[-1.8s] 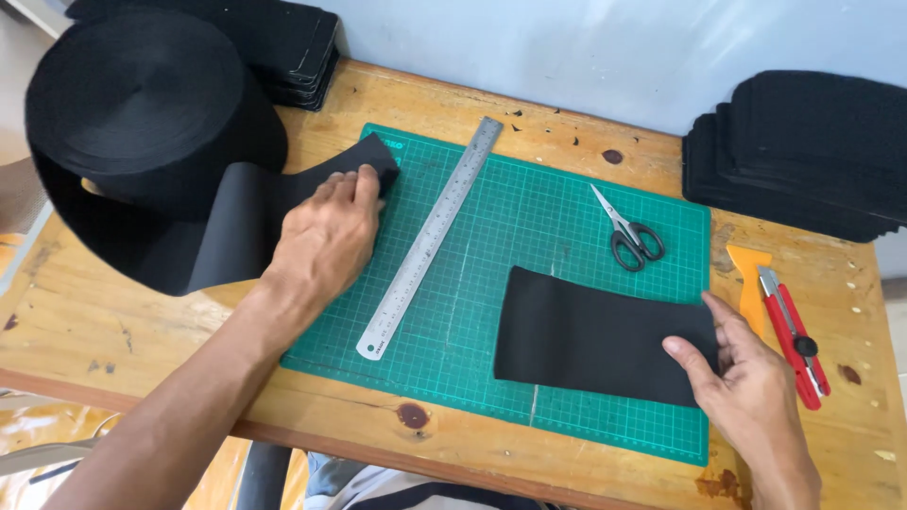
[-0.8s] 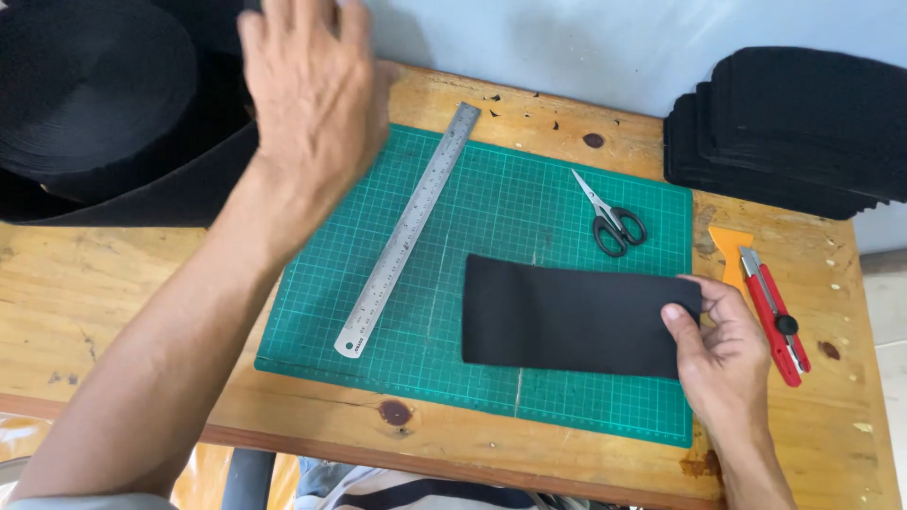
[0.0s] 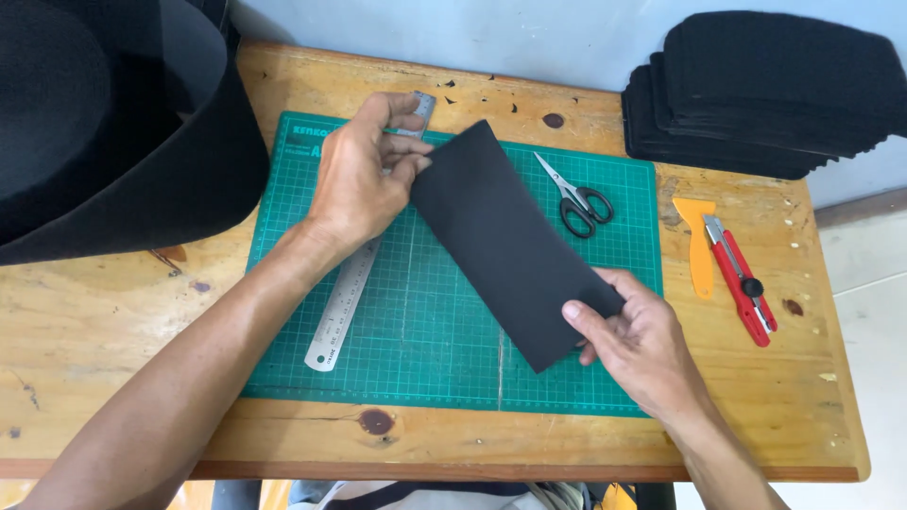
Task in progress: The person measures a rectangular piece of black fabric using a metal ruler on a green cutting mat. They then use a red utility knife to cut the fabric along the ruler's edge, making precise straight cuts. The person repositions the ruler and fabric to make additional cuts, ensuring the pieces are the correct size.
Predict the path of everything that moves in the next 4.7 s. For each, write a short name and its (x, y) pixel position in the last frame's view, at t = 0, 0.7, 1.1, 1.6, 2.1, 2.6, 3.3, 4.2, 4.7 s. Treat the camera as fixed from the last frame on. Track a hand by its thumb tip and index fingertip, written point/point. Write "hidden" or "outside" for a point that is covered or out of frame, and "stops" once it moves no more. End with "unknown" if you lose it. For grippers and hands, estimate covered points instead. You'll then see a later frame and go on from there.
rectangular black fabric piece: (513, 244) (499, 252) (491, 242) (492, 230) (496, 233) (501, 213) (514, 206) (538, 203) (535, 202)
metal ruler: (371, 234) (375, 224) (377, 225) (350, 175) (403, 266) (414, 265) (410, 286) (425, 299) (430, 309)
black-handled scissors: (574, 198) (574, 198) (574, 198) (574, 198) (595, 182) stops
left hand: (415, 162)/(416, 108) (391, 212)/(369, 153) (391, 215)/(361, 151) (353, 153)/(350, 129) (419, 259)/(440, 243) (441, 267)/(462, 247) (460, 293)/(489, 265) (482, 312)/(499, 278) (494, 328)/(503, 285)
right hand: (567, 307)/(573, 276) (586, 293)/(592, 257) (555, 308)/(571, 277) (558, 274)/(561, 276) (589, 207)/(592, 197) (552, 267)/(557, 245) (573, 260)/(558, 244) (583, 276)/(570, 264) (584, 315)/(570, 264)

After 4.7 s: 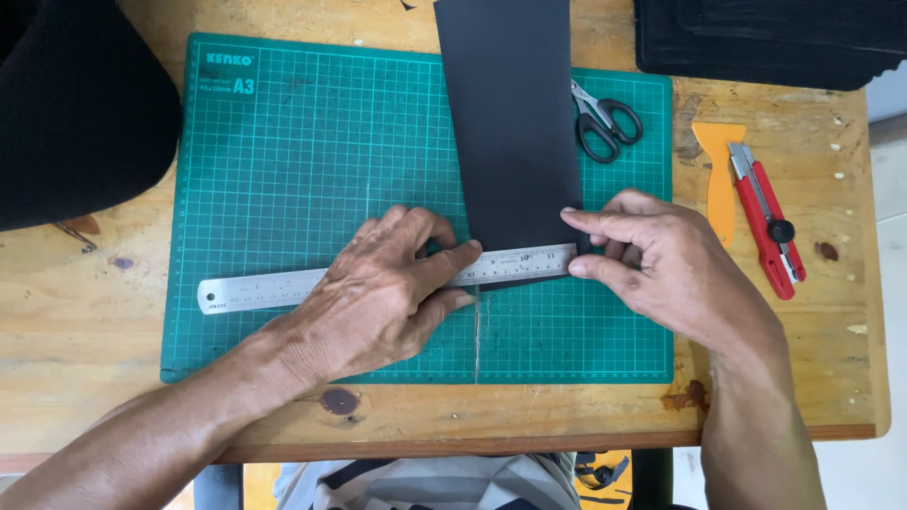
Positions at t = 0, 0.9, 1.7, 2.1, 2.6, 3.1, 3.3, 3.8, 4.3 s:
rectangular black fabric piece: (516, 139) (542, 126) (539, 128) stops
metal ruler: (388, 279) (397, 263) (396, 262) (400, 260) (402, 265) stops
black-handled scissors: (597, 115) (616, 118) (677, 143) stops
left hand: (466, 297)/(476, 246) (476, 266)/(489, 231) (472, 266)/(491, 230) (475, 266)/(498, 238) (461, 271)/(493, 245) stops
right hand: (576, 275)/(560, 214) (616, 184)/(607, 172) (591, 229)/(604, 199) (590, 225)/(595, 212) (590, 226)/(594, 222) stops

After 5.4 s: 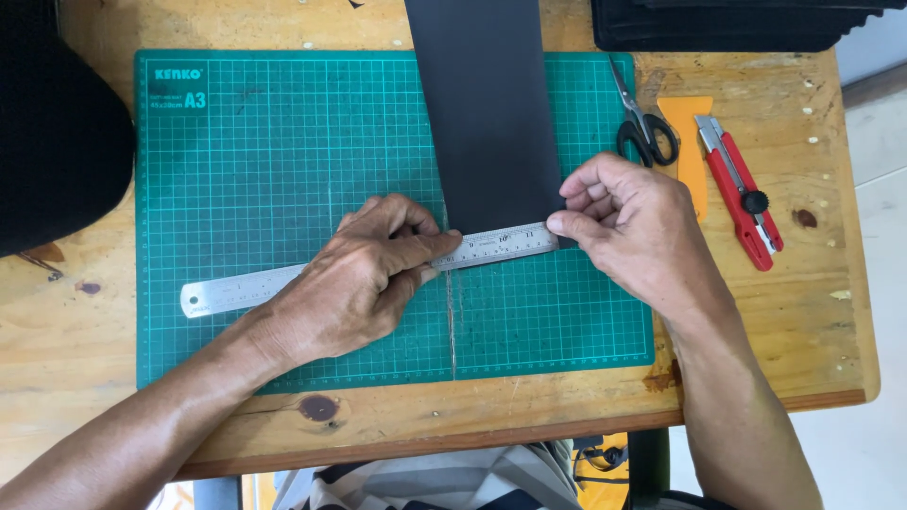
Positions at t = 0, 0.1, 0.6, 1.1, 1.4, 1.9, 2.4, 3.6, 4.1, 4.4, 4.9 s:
red utility knife: (738, 191) (738, 191) (738, 191) (738, 191) (738, 191) (738, 191) (738, 191) (738, 191) (738, 180) (738, 183) (622, 316)
left hand: (424, 266)/(463, 239) (428, 266)/(464, 235) (424, 267)/(463, 237) (425, 265)/(465, 237) (425, 265)/(464, 237) (424, 266)/(463, 236) (423, 266)/(465, 238) (504, 256)/(551, 234) (492, 240)/(529, 250) (494, 238)/(548, 240) (501, 241)/(550, 237)
right hand: (554, 222)/(561, 202) (554, 220)/(561, 202) (554, 219)/(563, 202) (553, 219)/(561, 203) (553, 219)/(562, 202) (552, 219)/(561, 202) (551, 219)/(561, 205) (539, 234)/(563, 204) (741, 185)/(756, 163) (722, 197)/(744, 163) (614, 312)/(610, 279)

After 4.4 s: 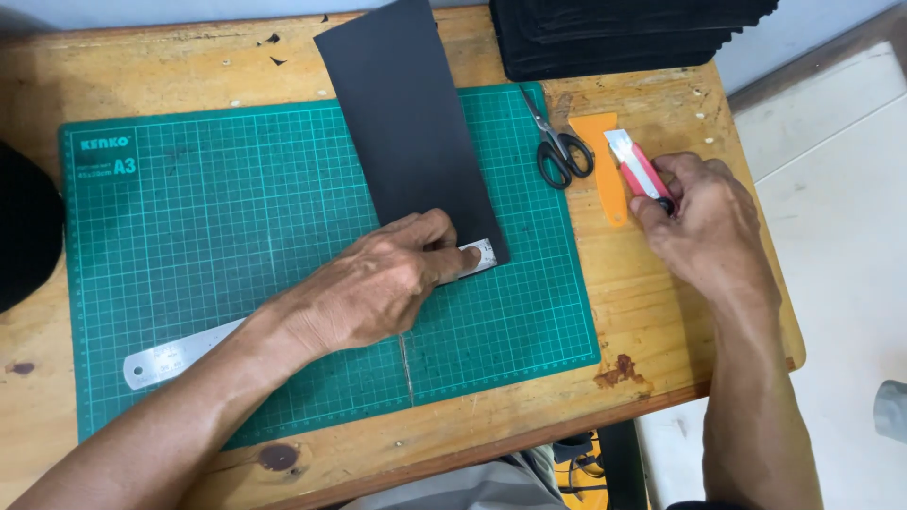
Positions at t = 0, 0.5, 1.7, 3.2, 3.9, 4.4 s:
red utility knife: (649, 187) (562, 322) (553, 246) (531, 241) stops
left hand: (432, 265)/(483, 260) (438, 267)/(484, 258) (379, 310)/(394, 275) stops
right hand: (637, 201)/(652, 169) (551, 319)/(547, 289) (519, 259)/(535, 240) (496, 258)/(513, 236) stops

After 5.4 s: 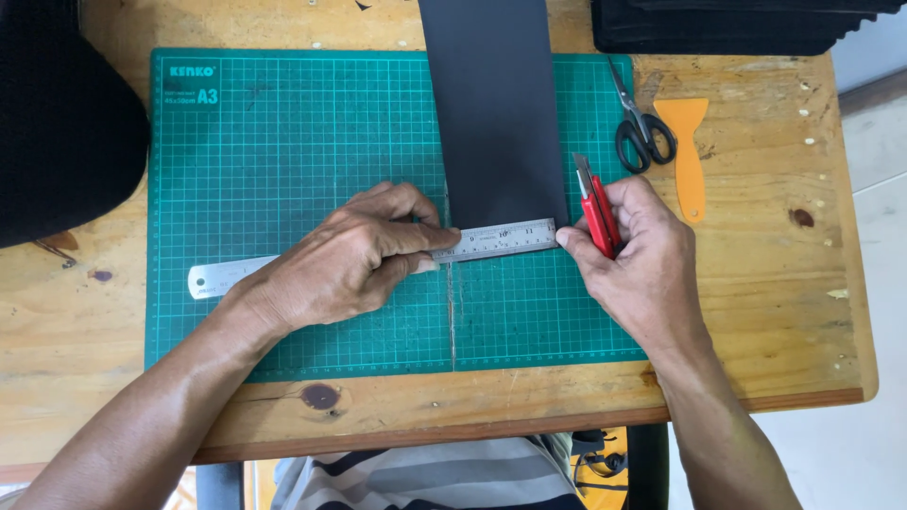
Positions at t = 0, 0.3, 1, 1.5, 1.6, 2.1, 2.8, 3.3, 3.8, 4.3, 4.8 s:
red utility knife: (598, 220) (598, 221) (598, 219) (594, 218) (591, 219) (589, 221) (619, 248) (615, 315) (607, 307) (609, 305) (592, 298)
left hand: (430, 264)/(460, 242) (430, 264)/(460, 242) (429, 259)/(460, 242) (429, 261)/(460, 243) (428, 261)/(461, 243) (464, 254)/(484, 243) (512, 244)/(525, 256) (515, 245)/(529, 243) (536, 258)/(545, 252) (518, 251)/(561, 245) (527, 254)/(557, 246)
right hand: (561, 232)/(584, 213) (559, 234)/(583, 212) (560, 233)/(582, 215) (541, 229)/(583, 219) (538, 232)/(582, 221) (539, 234)/(586, 218) (603, 240)/(604, 187) (594, 298)/(604, 238) (583, 307)/(587, 246) (580, 303)/(584, 242) (571, 308)/(575, 237)

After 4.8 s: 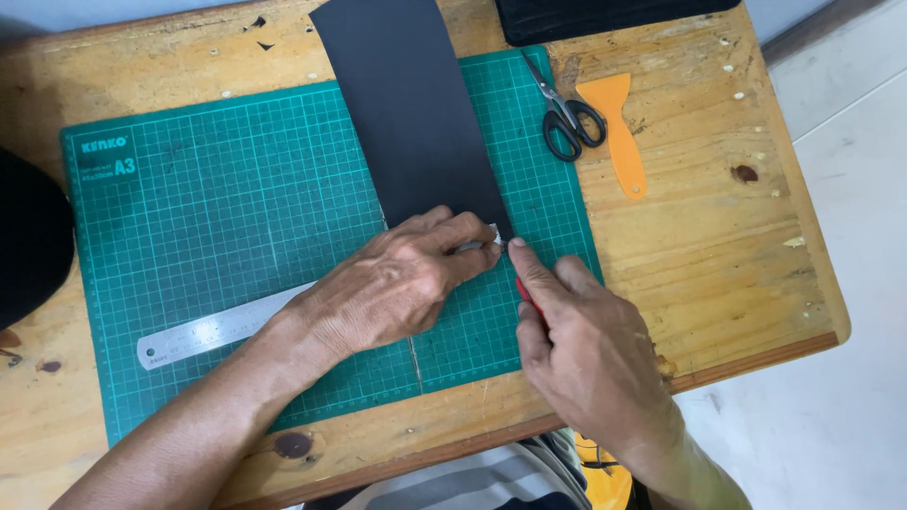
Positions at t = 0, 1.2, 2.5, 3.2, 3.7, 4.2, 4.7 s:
red utility knife: (533, 300) (554, 303) hidden (651, 258) (686, 259) stops
left hand: (469, 265)/(497, 252) (462, 260)/(499, 251) (464, 262)/(502, 250) (462, 262)/(498, 251) (468, 262)/(500, 252) (468, 254)/(501, 251) (465, 276)/(470, 264)
right hand: (525, 310)/(515, 238) (536, 299)/(532, 240) (533, 304)/(509, 235) (642, 253)/(637, 195) (522, 251)/(517, 236) (519, 231)/(519, 245) (523, 255)/(524, 265)

